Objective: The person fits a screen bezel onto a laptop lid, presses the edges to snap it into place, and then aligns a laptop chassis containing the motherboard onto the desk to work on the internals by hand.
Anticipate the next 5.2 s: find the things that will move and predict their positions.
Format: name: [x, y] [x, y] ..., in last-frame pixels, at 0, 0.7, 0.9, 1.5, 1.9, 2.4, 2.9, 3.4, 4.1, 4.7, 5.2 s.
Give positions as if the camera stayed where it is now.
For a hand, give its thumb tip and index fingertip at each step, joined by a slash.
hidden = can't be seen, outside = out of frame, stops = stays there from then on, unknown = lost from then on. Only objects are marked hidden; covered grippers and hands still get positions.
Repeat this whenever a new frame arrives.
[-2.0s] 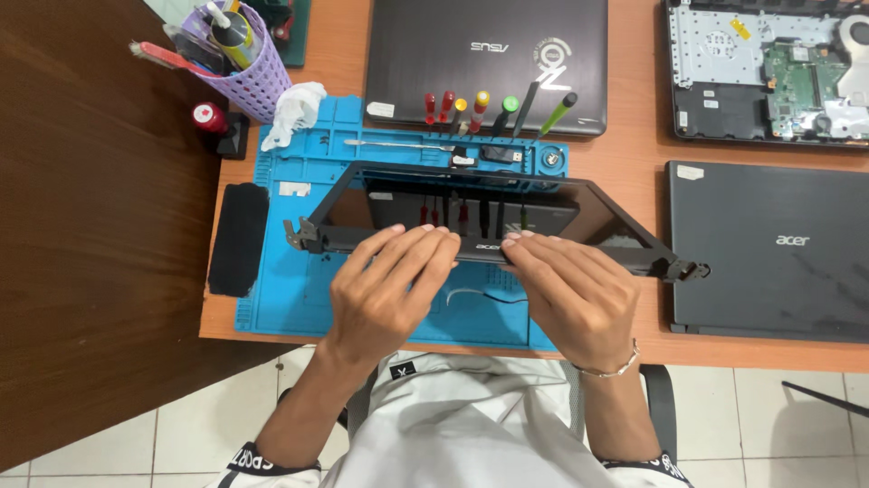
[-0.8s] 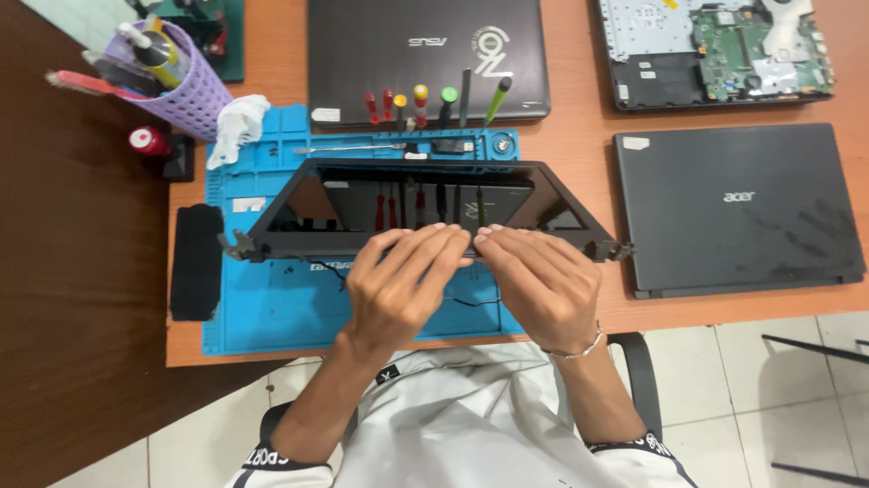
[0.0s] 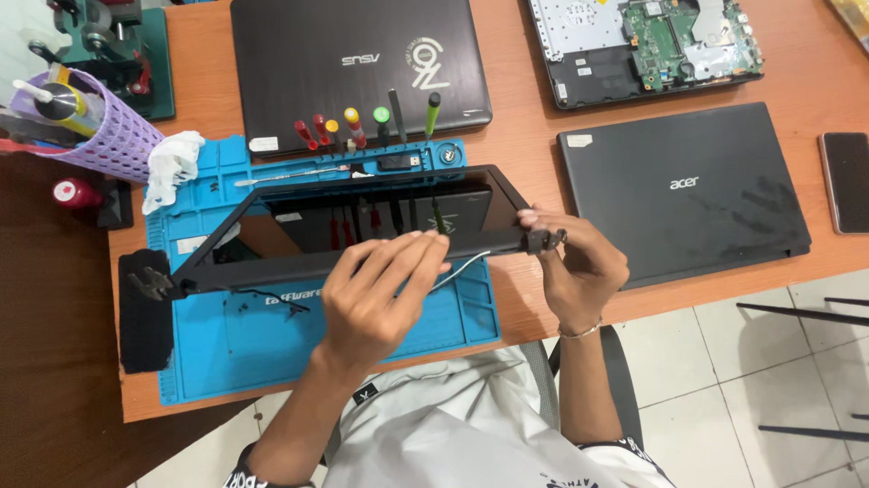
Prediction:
left hand: [444, 257]/[441, 239] [475, 244]/[480, 228] [470, 245]/[482, 226] [493, 247]/[499, 232] [502, 239]/[514, 223] [506, 238]/[515, 220] [510, 244]/[512, 226] [512, 246]/[519, 223] [516, 252]/[519, 233] [513, 261]/[518, 239] [517, 241]/[507, 245]
right hand: [533, 231]/[542, 223] [536, 230]/[551, 215] [545, 229]/[549, 212] [548, 225]/[552, 205] [549, 235]/[560, 218] [547, 233]/[558, 224] [548, 239]/[566, 240] [544, 238]/[556, 242] [548, 253]/[553, 228] [535, 240]/[565, 217] [538, 244]/[573, 221]

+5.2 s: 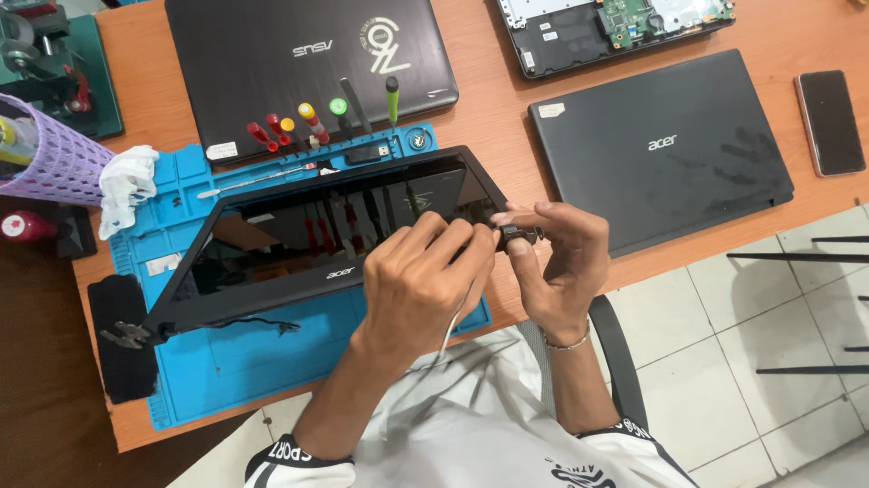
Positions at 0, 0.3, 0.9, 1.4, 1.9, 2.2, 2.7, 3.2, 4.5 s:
left hand: [489, 236]/[479, 242] [491, 246]/[482, 245] [493, 247]/[491, 238] [480, 256]/[498, 239] [487, 253]/[494, 235] [487, 263]/[498, 238] [494, 269]/[500, 249] [481, 275]/[487, 250] [502, 247]/[498, 235]
right hand: [514, 233]/[546, 207] [513, 234]/[552, 205] [521, 243]/[530, 222] [521, 247]/[530, 221] [516, 247]/[526, 224] [517, 245]/[522, 227] [520, 248]/[524, 225] [523, 247]/[515, 221] [527, 242]/[516, 209]

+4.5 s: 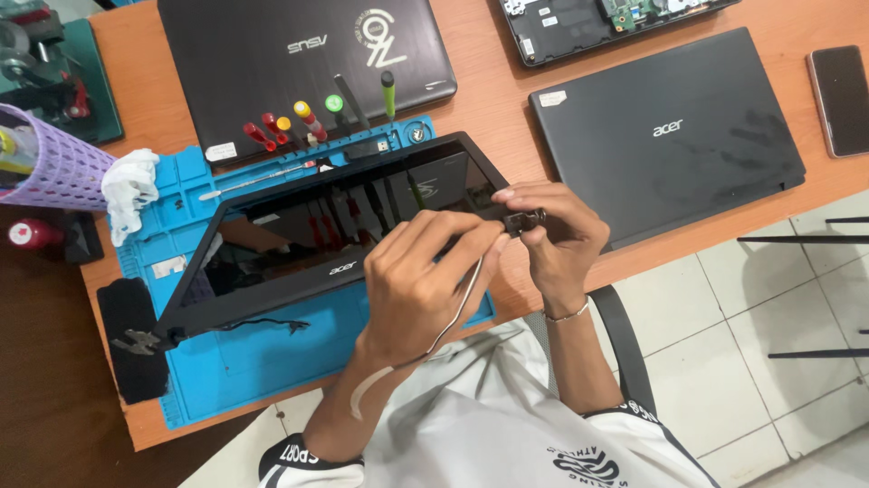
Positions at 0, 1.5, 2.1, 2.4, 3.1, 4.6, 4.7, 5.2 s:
left hand: [499, 241]/[495, 229] [478, 231]/[478, 220] [479, 260]/[480, 244] [478, 258]/[476, 229] [468, 245]/[483, 230] [406, 253]/[400, 249] [403, 250]/[396, 245] [369, 259]/[357, 254]
right hand: [525, 235]/[514, 201] [515, 227]/[515, 208] [522, 235]/[517, 208] [525, 235]/[514, 213] [501, 241]/[512, 216] [483, 225]/[502, 211] [483, 226]/[502, 212] [491, 204]/[509, 200]

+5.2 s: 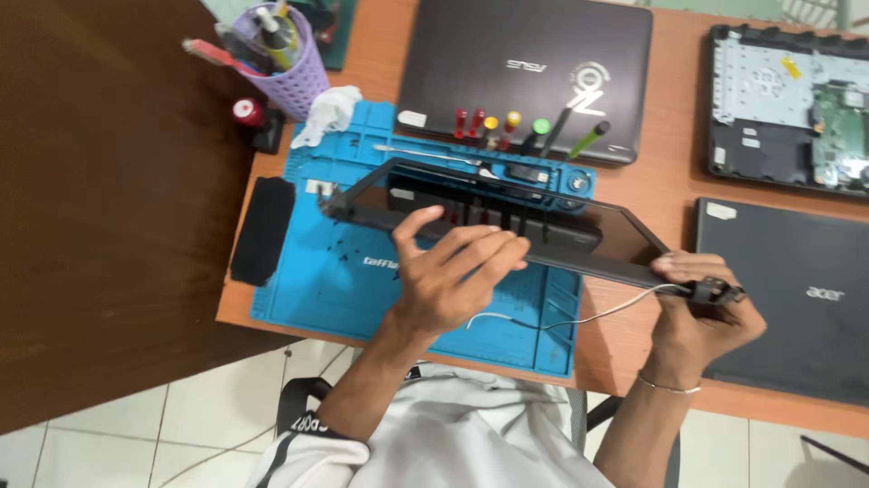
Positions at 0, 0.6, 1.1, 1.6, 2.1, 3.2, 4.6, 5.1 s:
black Acer laptop screen assembly with bezel: [505, 221] [511, 218] [517, 221] [520, 217] [527, 240] [508, 250] [507, 236] [504, 232]
left hand: [526, 254]/[526, 244] [417, 229]/[414, 223] [395, 220]/[398, 218] [441, 223]/[454, 221] [486, 256]/[506, 246] [477, 320]/[489, 311] [541, 338]/[558, 309] [537, 332]/[555, 303]
right hand: [650, 268]/[666, 273] [661, 266]/[679, 269] [674, 269]/[689, 280] [697, 287]/[703, 291] [696, 316]/[703, 320] [611, 330]/[606, 327] [620, 274]/[621, 292] [620, 251]/[619, 273]

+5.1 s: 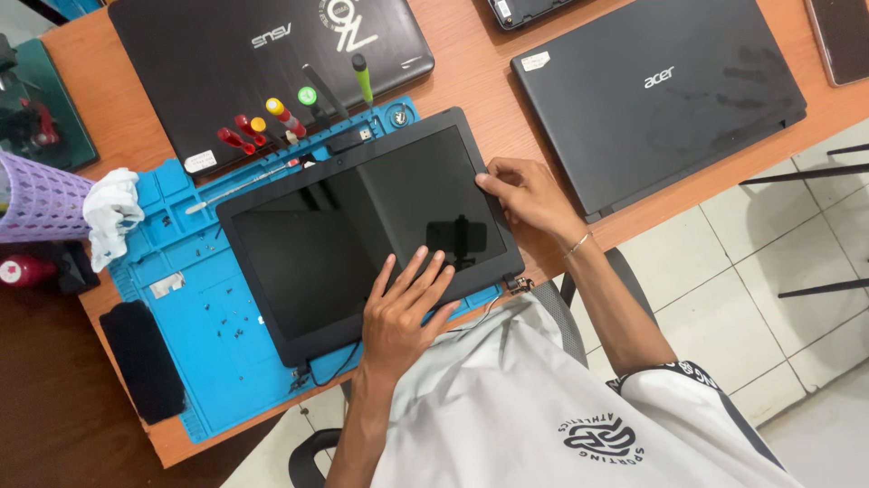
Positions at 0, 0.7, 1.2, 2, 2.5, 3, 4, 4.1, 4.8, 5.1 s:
left hand: [455, 303]/[452, 270] [459, 302]/[453, 270] [461, 303]/[456, 269] [464, 300]/[460, 271] [478, 227]/[462, 177] [481, 180]/[474, 142] [499, 220]/[487, 174] [510, 240]/[495, 193] [470, 283]/[435, 243] [399, 310]/[365, 284]
right hand: [480, 178]/[493, 195] [471, 156]/[475, 158] [470, 133]/[483, 151] [466, 101]/[476, 127] [473, 101]/[481, 123] [478, 114]/[472, 127] [475, 116]/[472, 122] [474, 116]/[472, 120] [468, 153]/[463, 121] [467, 155]/[461, 122]

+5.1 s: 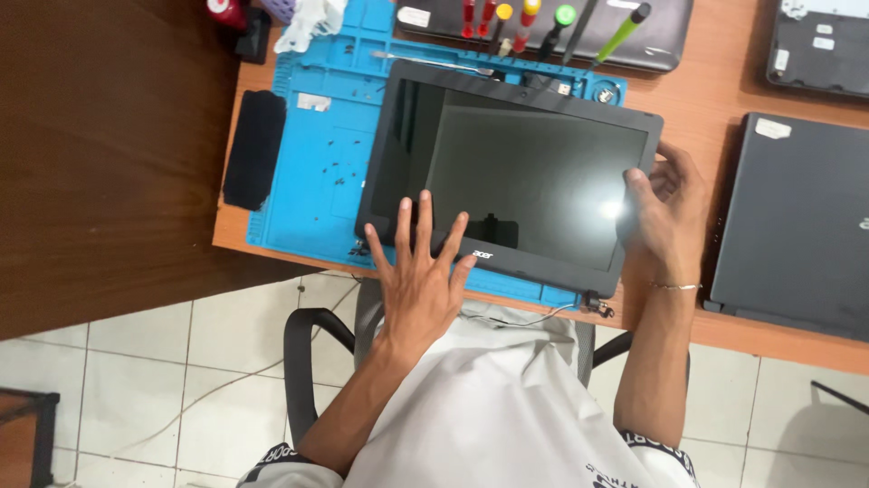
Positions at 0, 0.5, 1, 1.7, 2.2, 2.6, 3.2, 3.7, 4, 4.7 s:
black Acer laptop screen assembly with bezel: [508, 174] [516, 174] [517, 190] [505, 196] [498, 187] [502, 181] stops
left hand: [473, 259]/[463, 216] [377, 215]/[362, 189] [377, 175]/[368, 163] [400, 99]/[400, 127] [408, 95]/[401, 127] [420, 96]/[403, 105] [481, 108]/[473, 122] [583, 142]/[569, 145] [661, 127]/[645, 137] outside
right hand: [630, 175]/[649, 143] [637, 165]/[656, 149] [655, 190]/[666, 164] [677, 171]/[665, 180] [669, 160]/[670, 165] [663, 154]/[679, 157] [719, 175]/[713, 182] [739, 210]/[735, 217] [829, 199]/[816, 201] outside

